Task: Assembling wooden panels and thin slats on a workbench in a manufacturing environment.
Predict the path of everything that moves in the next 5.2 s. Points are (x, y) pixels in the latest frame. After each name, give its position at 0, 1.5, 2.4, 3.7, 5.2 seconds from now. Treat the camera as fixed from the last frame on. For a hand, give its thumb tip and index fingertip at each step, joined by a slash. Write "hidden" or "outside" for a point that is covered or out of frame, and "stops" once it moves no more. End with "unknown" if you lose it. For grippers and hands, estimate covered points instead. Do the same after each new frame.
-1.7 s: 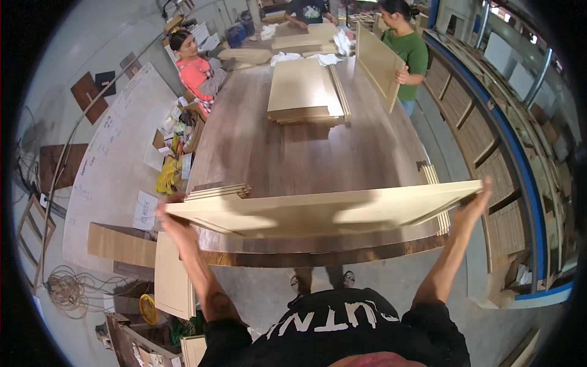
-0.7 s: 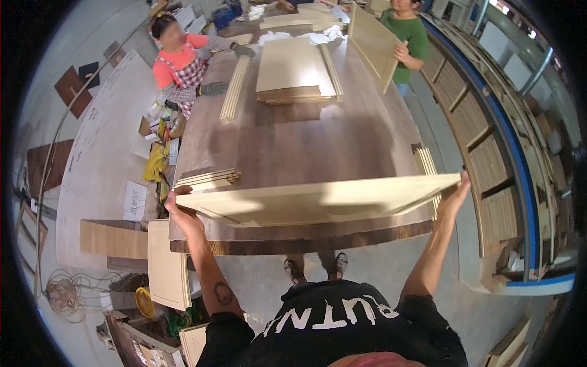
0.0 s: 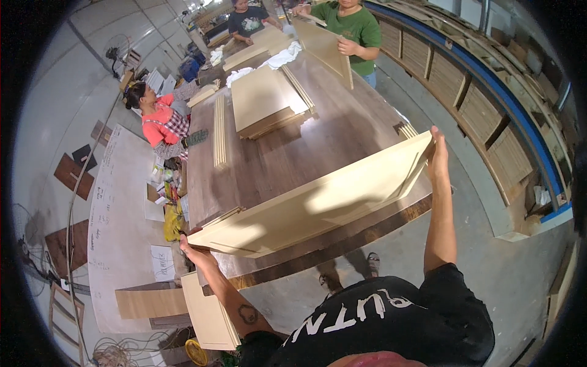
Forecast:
cream framed cabinet door: (316, 202) (317, 194) (316, 200) (310, 198) (289, 211)
left hand: (178, 239)/(194, 230) (178, 232)/(189, 224) (175, 227)/(185, 216) (228, 179)/(224, 177) (234, 230)/(228, 208)
right hand: (438, 128)/(425, 132) (431, 122)/(421, 127) (388, 95)/(402, 86) (406, 97)/(406, 87) (377, 166)/(375, 150)

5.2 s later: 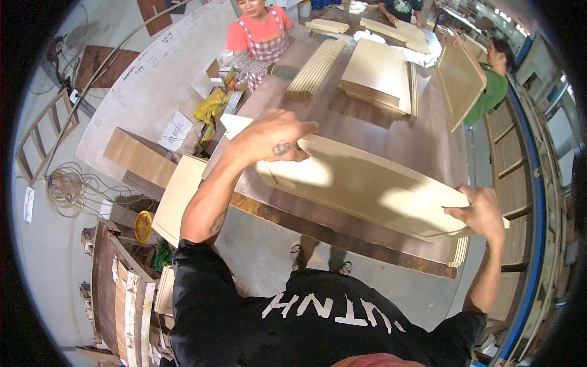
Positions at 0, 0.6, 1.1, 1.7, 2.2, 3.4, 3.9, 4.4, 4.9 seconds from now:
cream framed cabinet door: (362, 183) (353, 183) (358, 179) (356, 189) (353, 175) (346, 169) (334, 196) (295, 226) (218, 260)
left hand: (298, 157)/(308, 134) (296, 155)/(306, 135) (285, 142)/(297, 123) (303, 159)/(314, 134) (274, 128)/(272, 106) (240, 121)/(250, 112) (237, 214)/(244, 217) (236, 318)/(248, 316) (242, 341)/(249, 332)
right hand: (449, 211)/(457, 198) (444, 210)/(451, 196) (444, 188)/(445, 173) (442, 206)/(450, 188) (476, 199)/(478, 179) (470, 215)/(465, 213) (442, 198)/(439, 202) (338, 157)/(326, 170) (186, 213)/(190, 208)

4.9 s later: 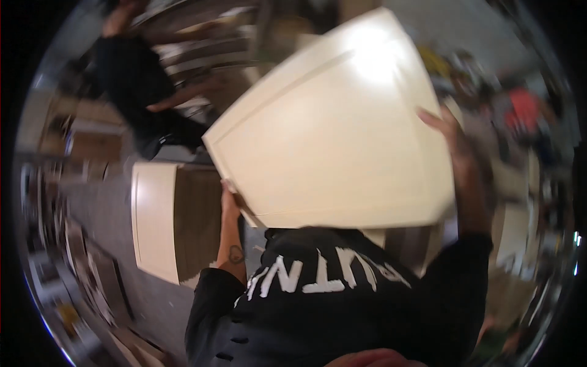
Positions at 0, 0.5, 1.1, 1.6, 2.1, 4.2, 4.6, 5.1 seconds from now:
cream framed cabinet door: (335, 138) (251, 59) (213, 97) (203, 98) (196, 86) hidden (292, 101) (292, 101)
long grooved wooden slat: hidden hidden hidden hidden hidden (401, 241) (389, 248) (405, 258)
long grooved wooden slat: hidden hidden hidden hidden hidden (406, 242) (393, 248) (410, 257)
left hand: (222, 181)/(233, 182) (247, 167)/(266, 169) (246, 230)/(255, 229) (195, 211)/(202, 214) (202, 215)/(209, 220) (432, 162)/(430, 162) (413, 162)/(411, 157) (443, 178)/(441, 176)
right hand: (418, 112)/(411, 108) (386, 80)/(393, 73) (256, 116)/(253, 111) (246, 105)/(244, 103) (242, 92)/(242, 86) (404, 324)/(402, 318) (397, 323)/(398, 320) (388, 330)/(388, 327)

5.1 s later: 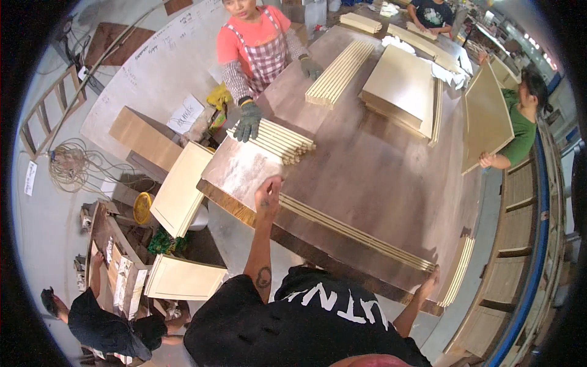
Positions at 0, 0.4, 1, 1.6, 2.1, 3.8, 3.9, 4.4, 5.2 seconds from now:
short grooved wooden slat: hidden hidden (456, 271) (467, 259) (415, 219) (275, 175) (275, 176) (263, 176) (269, 183)
left hand: (280, 181)/(281, 178) (214, 329)/outside (349, 344)/outside (374, 292)/(382, 274) (368, 227)/(374, 200) (301, 199)/(277, 191) stops
right hand: (436, 270)/(435, 266) (430, 279)/(429, 277) (438, 299)/(441, 304) (467, 267)/(472, 268) (458, 233)/(461, 220) (280, 128)/(272, 133) (275, 129)/(270, 134) (252, 133)/(256, 137) (270, 141)/(265, 145)

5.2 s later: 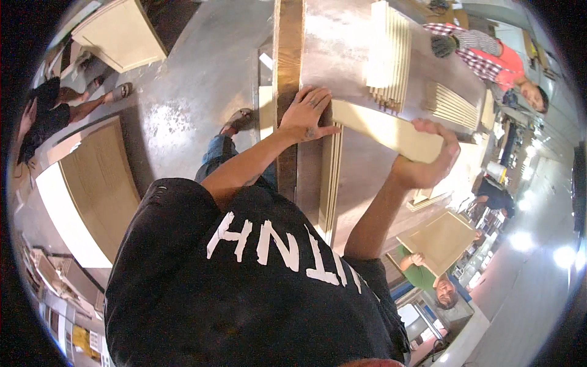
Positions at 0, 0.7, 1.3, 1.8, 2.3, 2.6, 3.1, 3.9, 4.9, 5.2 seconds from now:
long grooved wooden slat: (327, 179) (327, 179) (327, 179) (327, 179) (311, 199) (307, 198) (311, 188) (305, 192) stops
short grooved wooden slat: (387, 130) (422, 206) (401, 168) (363, 117) (382, 137) (375, 115) (409, 116) (396, 123) (381, 116) (394, 119)
thin flat cream panel: (455, 172) (455, 172) (455, 172) (455, 172) (455, 172) (455, 172) (455, 172) (456, 178) (441, 212) (415, 220)
left hand: (339, 132)/(329, 92) (203, 95)/(203, 90) (206, 116)/(201, 119) (210, 91)/(205, 85) (387, 151)/(420, 91) (390, 125)/(402, 97) (424, 120)/(437, 91) (420, 115)/(411, 76) (401, 106)/(404, 78) (412, 119)/(411, 86)
right hand: (456, 151)/(439, 124) (473, 249)/(470, 218) (442, 165)/(429, 143) (379, 105)/(392, 93) (301, 150)/(312, 142) (301, 191)/(308, 190) (307, 181)/(313, 179) (418, 168)/(435, 175) (424, 240)/(420, 237) (401, 269)/(399, 266)

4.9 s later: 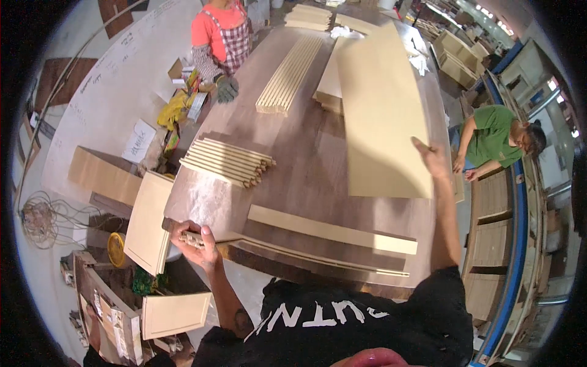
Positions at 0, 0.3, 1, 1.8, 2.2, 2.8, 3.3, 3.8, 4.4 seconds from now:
short grooved wooden slat: (213, 239) (210, 235) (203, 238) (204, 240) (205, 239) (199, 243) (204, 235) (211, 237) (210, 225)
thin flat cream panel: (385, 115) (384, 156) (351, 179) (308, 247) (303, 247) (303, 246) (298, 250) (300, 248) (337, 258)
left hand: (206, 224)/(188, 221) (209, 223)/(191, 218) (169, 212)/(192, 221) (169, 213)/(195, 220) (172, 210)/(197, 215) (189, 226)/(181, 200) (209, 222)/(189, 206) (203, 214)/(201, 212) (190, 217)/(193, 207)
right hand: (417, 142)/(417, 142) (442, 185)/(442, 183) (419, 223)/(418, 214) (377, 282)/(377, 269) (376, 284)/(378, 276) (378, 282)/(375, 275) (364, 279)/(367, 266) (364, 272)/(367, 262) (501, 293)/(511, 262)

